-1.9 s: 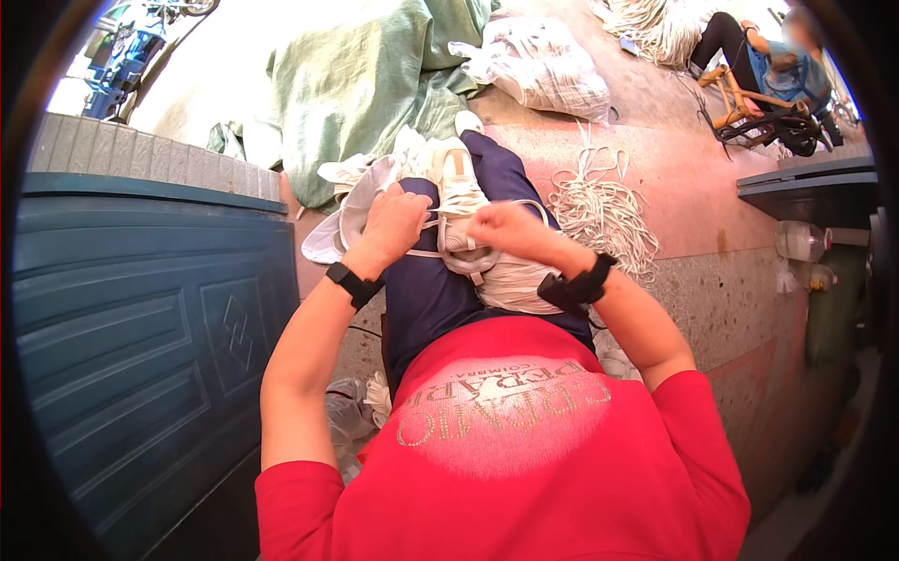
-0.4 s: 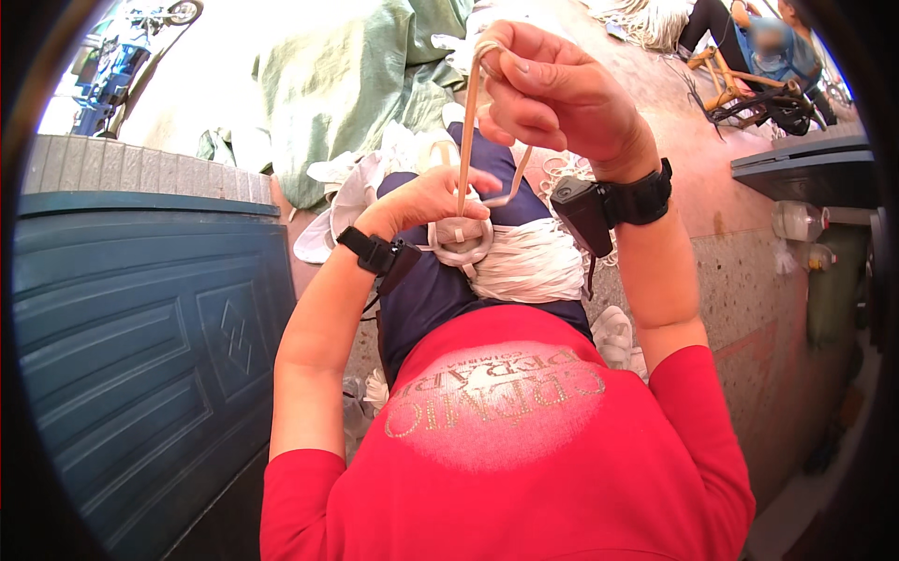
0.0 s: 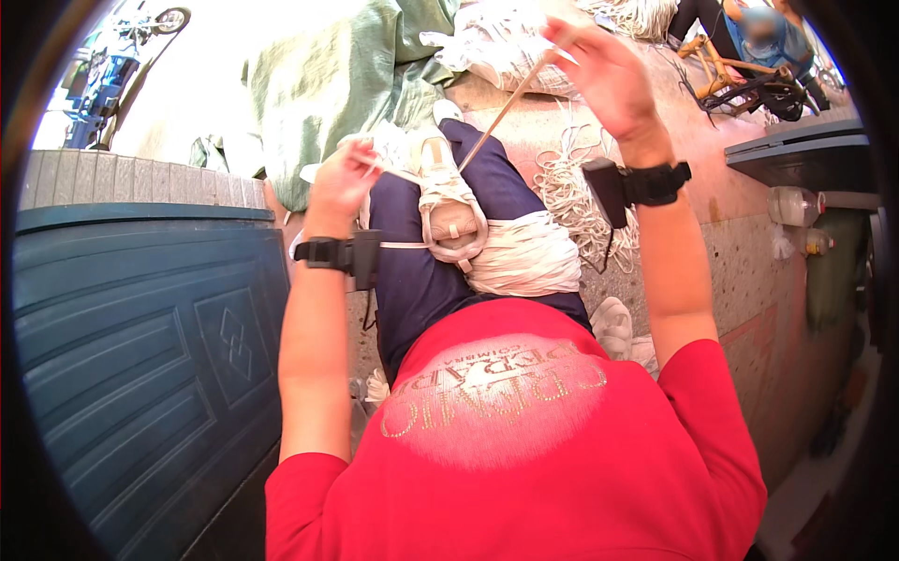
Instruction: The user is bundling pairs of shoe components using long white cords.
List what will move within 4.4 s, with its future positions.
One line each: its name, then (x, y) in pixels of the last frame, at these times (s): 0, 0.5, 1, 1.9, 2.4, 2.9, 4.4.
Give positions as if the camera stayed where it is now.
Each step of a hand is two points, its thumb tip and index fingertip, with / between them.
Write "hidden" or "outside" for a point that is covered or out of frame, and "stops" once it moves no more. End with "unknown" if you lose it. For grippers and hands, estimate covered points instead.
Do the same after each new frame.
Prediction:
long stack of laced white shoe uppers: (382, 147) (382, 147) (382, 147) (382, 147) (382, 147) (382, 147) (365, 179)
white shoelace: (452, 175) (436, 207) (432, 212) (447, 214) (450, 209) (444, 210) (462, 207)
left hand: (355, 143)/(365, 143) (351, 185)/(358, 190) (407, 230)/(408, 229) (411, 216)/(404, 222) (431, 222)/(419, 219) (423, 228)/(424, 221) (355, 209)/(343, 196)
right hand: (584, 37)/(566, 33) (485, 199)/(482, 193) (472, 198)/(463, 188) (493, 233)/(495, 240) (489, 198)/(487, 192) (479, 209)/(479, 203) (541, 174)/(541, 169)

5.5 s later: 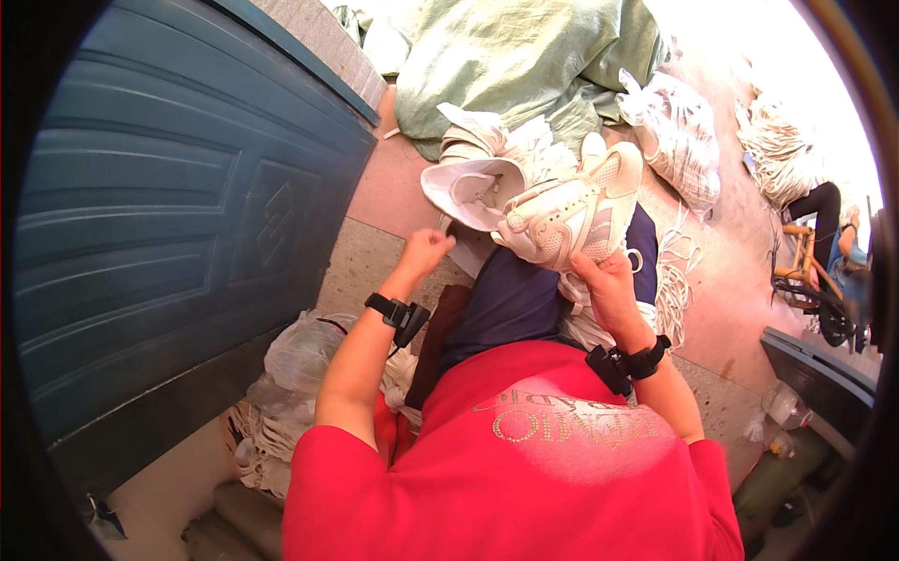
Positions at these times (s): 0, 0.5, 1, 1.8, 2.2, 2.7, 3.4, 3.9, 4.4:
laced white shoe upper: (471, 189) (501, 143) (502, 192) stops
short stack of unlaced white shoe uppers: (573, 213) (587, 213) (593, 207) (614, 211) (624, 209) (608, 202) (612, 240) (615, 246) (596, 230)
long stack of laced white shoe uppers: (492, 143) (492, 143) (492, 143) (484, 130) (477, 113) (602, 276) stops
left hand: (458, 234)/(447, 235) (487, 181)/(468, 166) (466, 254)/(440, 238) (473, 150)/(466, 154) (448, 159)/(451, 148) (473, 151)/(480, 148) (568, 256)/(576, 232) (580, 273)/(595, 252) (568, 290)/(580, 275)
right hand: (575, 255)/(567, 243) (603, 257)/(596, 238) (634, 247)/(630, 224) (667, 236)/(660, 220) (672, 235)/(663, 219) (620, 251)/(613, 226) (646, 249)/(636, 231) (636, 273)/(606, 275) (605, 260)/(614, 254)

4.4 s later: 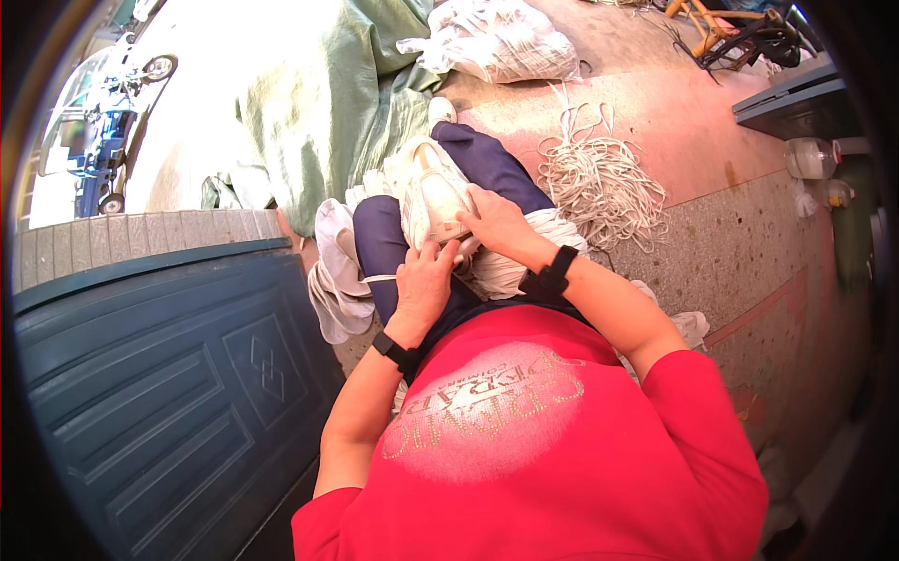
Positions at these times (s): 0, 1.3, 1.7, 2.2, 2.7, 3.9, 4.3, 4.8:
short stack of unlaced white shoe uppers: (435, 199) (433, 207) (435, 212) (440, 203) (443, 230) (431, 206) (429, 203) (424, 202)
white shoelace: hidden hidden hidden (511, 218) (637, 110) (433, 184) (429, 182) (426, 188)
left hand: (453, 264)/(451, 244) (422, 245)/(406, 227) (433, 255)/(414, 231) (454, 227)/(454, 216) (471, 114)/(489, 133) (441, 240)/(442, 233) (449, 246)/(450, 235) (458, 250)/(457, 240)
right hand: (462, 214)/(473, 199) (465, 240)/(460, 213) (483, 226)/(470, 207) (525, 214)/(527, 212) unknown

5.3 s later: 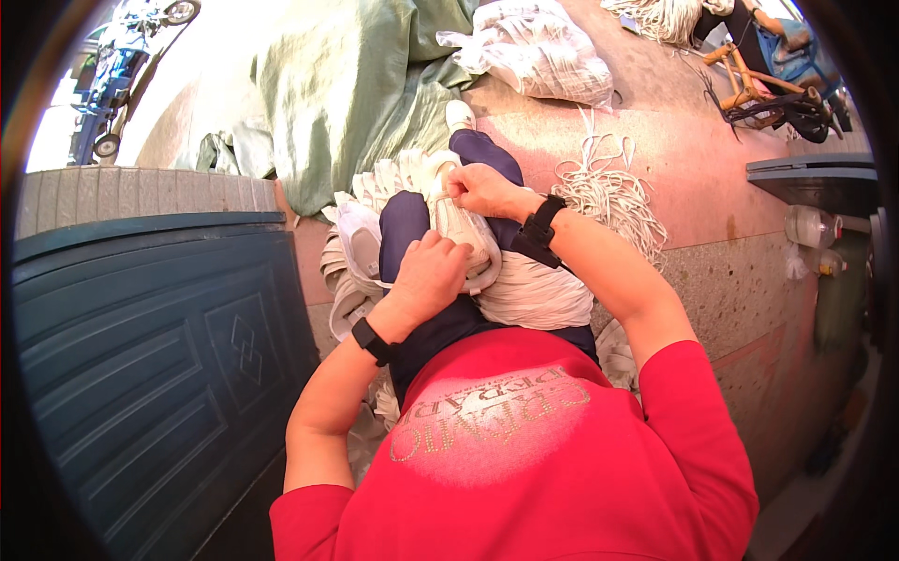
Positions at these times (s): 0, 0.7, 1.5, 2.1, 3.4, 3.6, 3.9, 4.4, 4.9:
short stack of unlaced white shoe uppers: (461, 227) (461, 235) (479, 237) stops
white shoelace: (442, 194) (444, 199) (473, 199) (447, 177) (457, 184) (456, 182) (457, 188) (460, 189) (448, 198)
left hand: (460, 265)/(466, 254) (408, 192)/(400, 193) (165, 467)/(169, 467) (274, 267)/(269, 255) (386, 236)/(386, 230) (393, 238)/(392, 233) (391, 240)/(391, 237) (393, 240)/(393, 237) (386, 233)/(386, 230)
right hand: (457, 196)/(459, 195) (468, 205)/(465, 190) (825, 249)/(825, 243) outside (454, 208)/(444, 202) (497, 204)/(495, 194) (516, 215)/(517, 201) (519, 250)/(514, 245) (495, 230)/(491, 229)

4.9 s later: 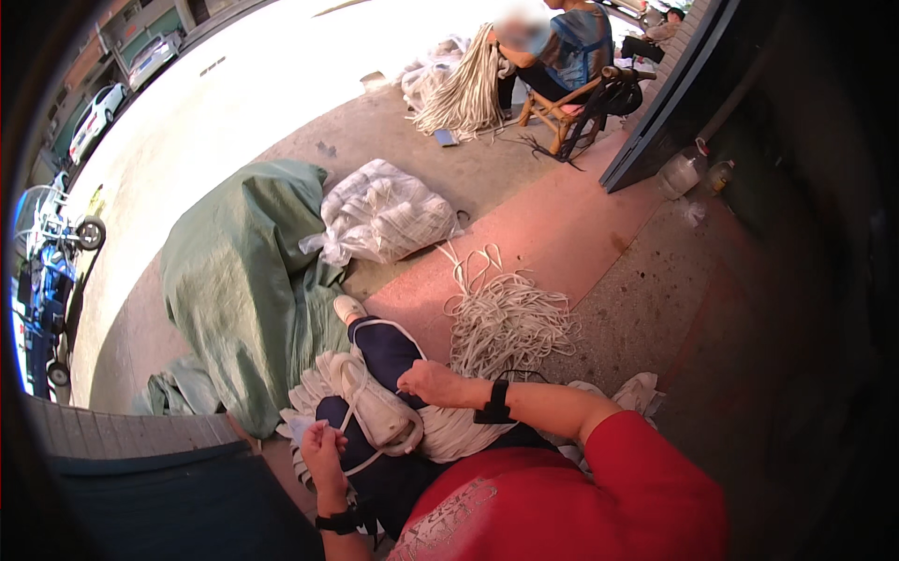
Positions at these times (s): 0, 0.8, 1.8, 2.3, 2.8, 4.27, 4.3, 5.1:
white shoelace: (362, 381) (361, 367) (367, 360) (371, 378) (380, 363) (363, 381) (360, 383) (353, 369)
left hand: (328, 426)/(327, 423) (372, 377)/(375, 375) (378, 386)/(368, 387) (374, 423)/(374, 425) (339, 431)/(331, 416) (350, 392)/(355, 396) (349, 390)/(352, 393) (348, 383)/(347, 384)
right hand: (410, 389)/(406, 390) (383, 368)/(381, 364) (386, 383)/(386, 377) (393, 421)/(390, 414) (692, 295)/(690, 303) (372, 378)/(368, 370) (369, 381)/(362, 371) (361, 367)/(369, 364)

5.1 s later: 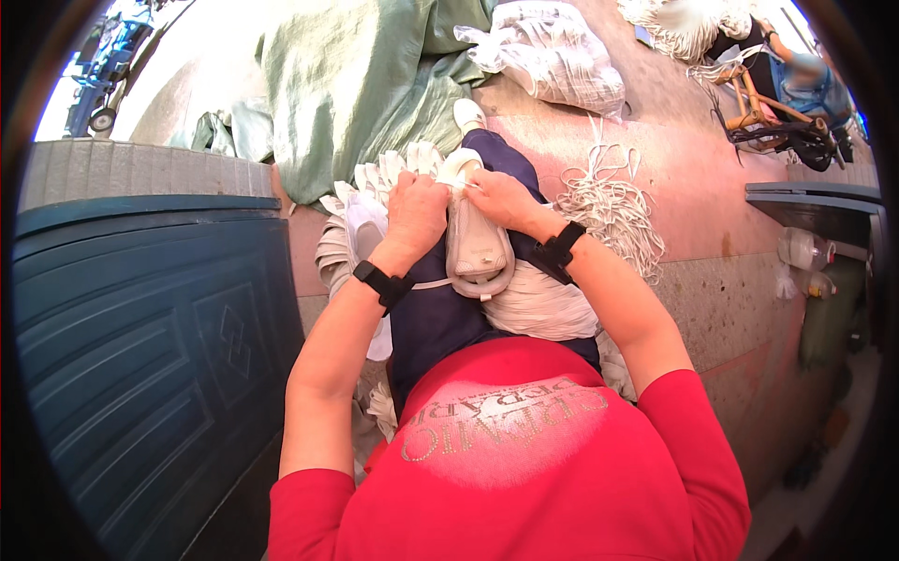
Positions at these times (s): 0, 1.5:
white shoelace: (457, 185) (531, 225)
left hand: (444, 198)/(441, 198) (456, 249)/(459, 227)
right hand: (467, 188)/(473, 189) (475, 259)/(483, 260)

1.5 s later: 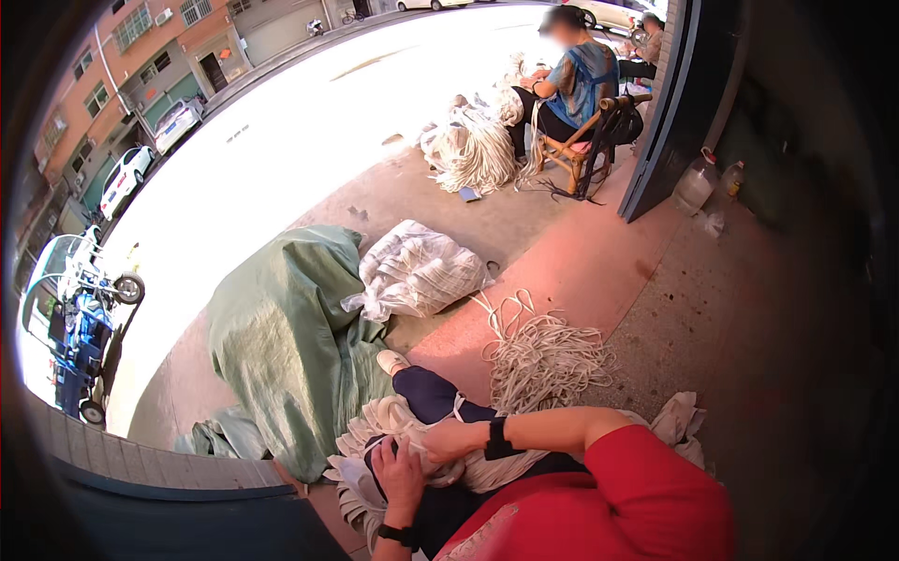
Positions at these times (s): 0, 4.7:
white shoelace: (452, 410) (383, 439)
left hand: (414, 456)/(405, 442) (134, 504)/(144, 521)
right hand: (431, 455)/(439, 452) (687, 91)/(687, 93)

